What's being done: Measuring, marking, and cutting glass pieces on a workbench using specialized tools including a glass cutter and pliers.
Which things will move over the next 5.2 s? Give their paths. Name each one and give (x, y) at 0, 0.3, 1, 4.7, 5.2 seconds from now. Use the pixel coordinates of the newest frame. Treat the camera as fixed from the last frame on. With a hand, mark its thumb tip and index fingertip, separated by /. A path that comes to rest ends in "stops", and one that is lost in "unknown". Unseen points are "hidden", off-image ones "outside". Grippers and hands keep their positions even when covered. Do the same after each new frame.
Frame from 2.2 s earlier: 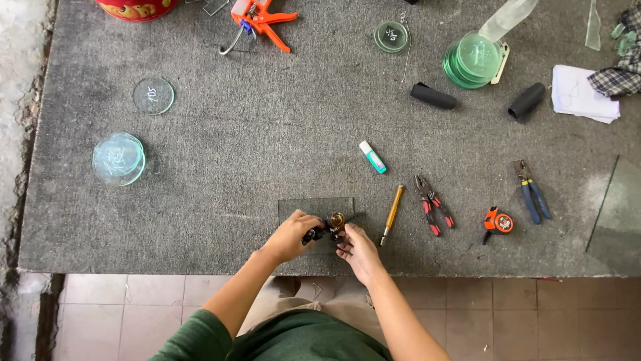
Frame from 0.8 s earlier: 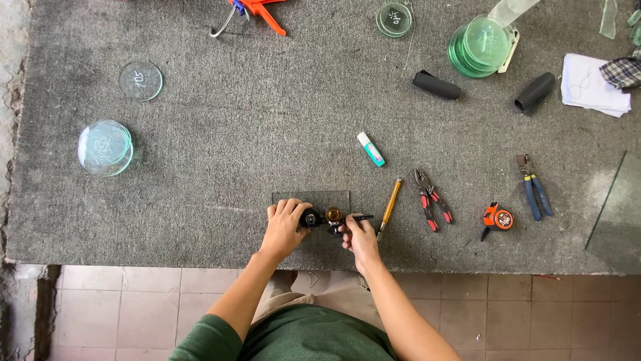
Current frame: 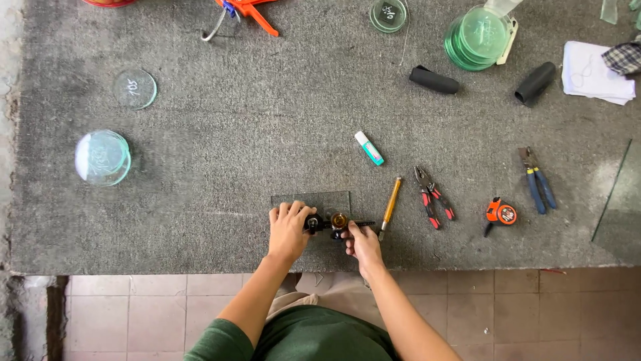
circle glass cutter with suction cup: (334, 224) (332, 224) (321, 219) hidden hidden
blue-handled glass pliers: (537, 180) (537, 180) (537, 180) (537, 180) outside
left hand: (310, 234)/(311, 214) (311, 234)/(310, 214) (312, 231)/(312, 214) (517, 214)/(511, 209) unknown
right hand: (349, 223)/(346, 229) (360, 232)/(357, 240) (317, 231)/(314, 220) unknown

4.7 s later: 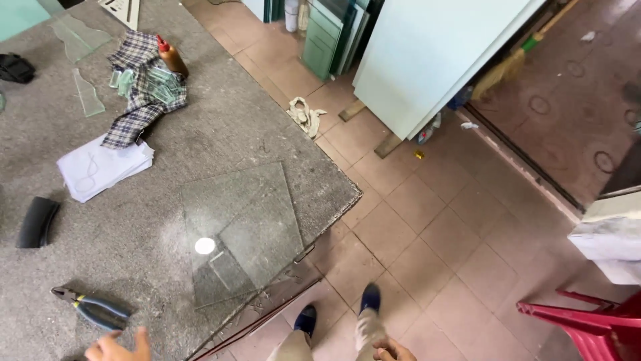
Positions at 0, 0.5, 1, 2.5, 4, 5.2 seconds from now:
blue-handled glass pliers: (90, 306) (264, 278) (418, 253) (374, 166) outside outside
small white cloth pad: hidden hidden hidden (344, 181) outside outside

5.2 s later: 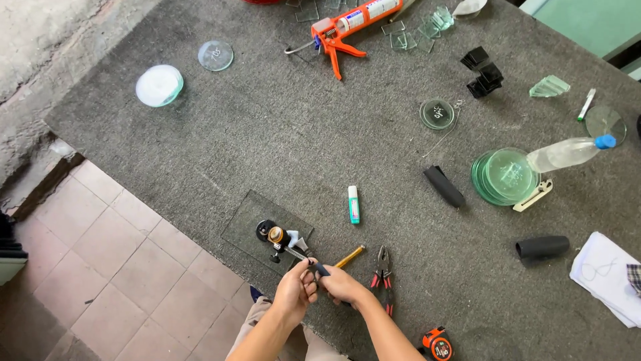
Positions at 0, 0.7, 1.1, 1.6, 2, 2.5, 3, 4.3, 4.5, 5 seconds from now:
circle glass cutter with suction cup: (277, 239) (281, 237) (283, 238) (272, 245) (252, 249) (242, 224) (272, 209) (248, 246) (244, 245) (243, 247)
blue-handled glass pliers: (317, 266) (348, 283) (373, 283) (371, 281) (337, 274) (351, 283) (368, 293) (362, 305) (360, 308) (273, 303)
small white cloth pad: (294, 240) (291, 237) (290, 236) (282, 246) (260, 256) (244, 233) (268, 208) (252, 250) stops
left hand: (308, 259)/(315, 262) (308, 256)/(321, 265) (308, 254)/(318, 261) (289, 273)/(292, 283) (243, 278)/(236, 289) (224, 212)/(210, 216) (286, 187)/(281, 182) (207, 278)/(217, 272) (212, 266)/(218, 263) (222, 264)/(220, 259)
right hand: (324, 281)/(319, 283) (352, 301)/(338, 288) (365, 297)/(355, 273) (362, 298)/(354, 272) (340, 297)/(326, 270) (352, 306)/(342, 278) (367, 312)/(359, 284) (361, 329)/(349, 299) (359, 328)/(348, 302) (270, 323)/(274, 315)

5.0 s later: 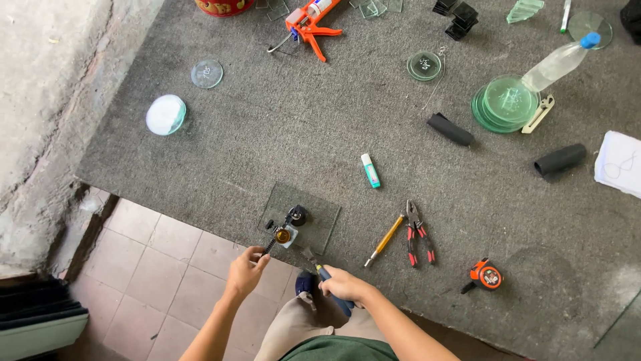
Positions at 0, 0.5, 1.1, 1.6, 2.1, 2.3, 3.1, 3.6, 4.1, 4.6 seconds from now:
blue-handled glass pliers: (324, 274) (295, 274) (311, 295) outside outside outside outside outside outside outside
small white cloth pad: (289, 237) (288, 237) (300, 257) (436, 354) outside outside outside hidden hidden hidden
right hand: (326, 291)/(328, 283) (293, 289)/(288, 281) (310, 312)/(301, 296) outside outside outside outside outside outside outside

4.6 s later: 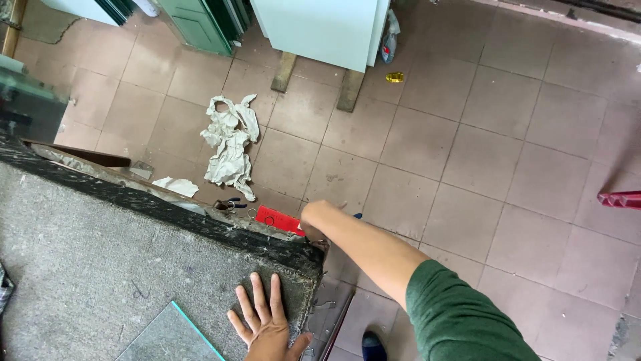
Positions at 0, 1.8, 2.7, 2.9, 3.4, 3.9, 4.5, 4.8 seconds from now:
left hand: (315, 341)/(274, 279) outside outside outside outside outside outside outside
right hand: (325, 233)/(328, 233) outside outside outside outside outside outside outside

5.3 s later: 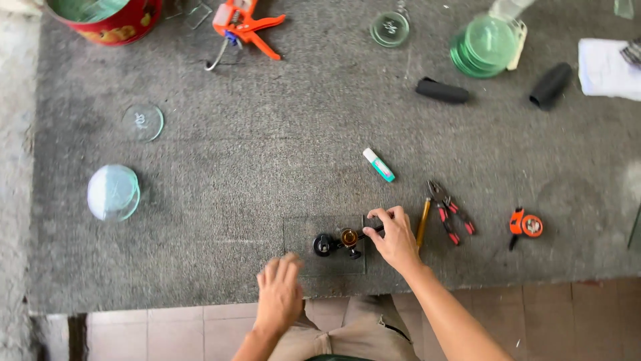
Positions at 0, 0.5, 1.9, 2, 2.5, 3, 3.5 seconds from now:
circle glass cutter with suction cup: (347, 240) (346, 260) (306, 259) (305, 260) (306, 264) (316, 257) (346, 131)
left hand: (287, 286)/(301, 267) (272, 245)/(293, 223) (263, 229)/(292, 228) (267, 230)/(292, 229) (325, 252)/(323, 240) (301, 207)/(286, 213) (298, 263)/(295, 217)
right hand: (365, 229)/(370, 219) (366, 267)/(372, 263) (290, 275)/(291, 284) (289, 276)/(291, 283) (285, 276)/(272, 283) (309, 280)/(294, 277) (364, 157)/(339, 152)

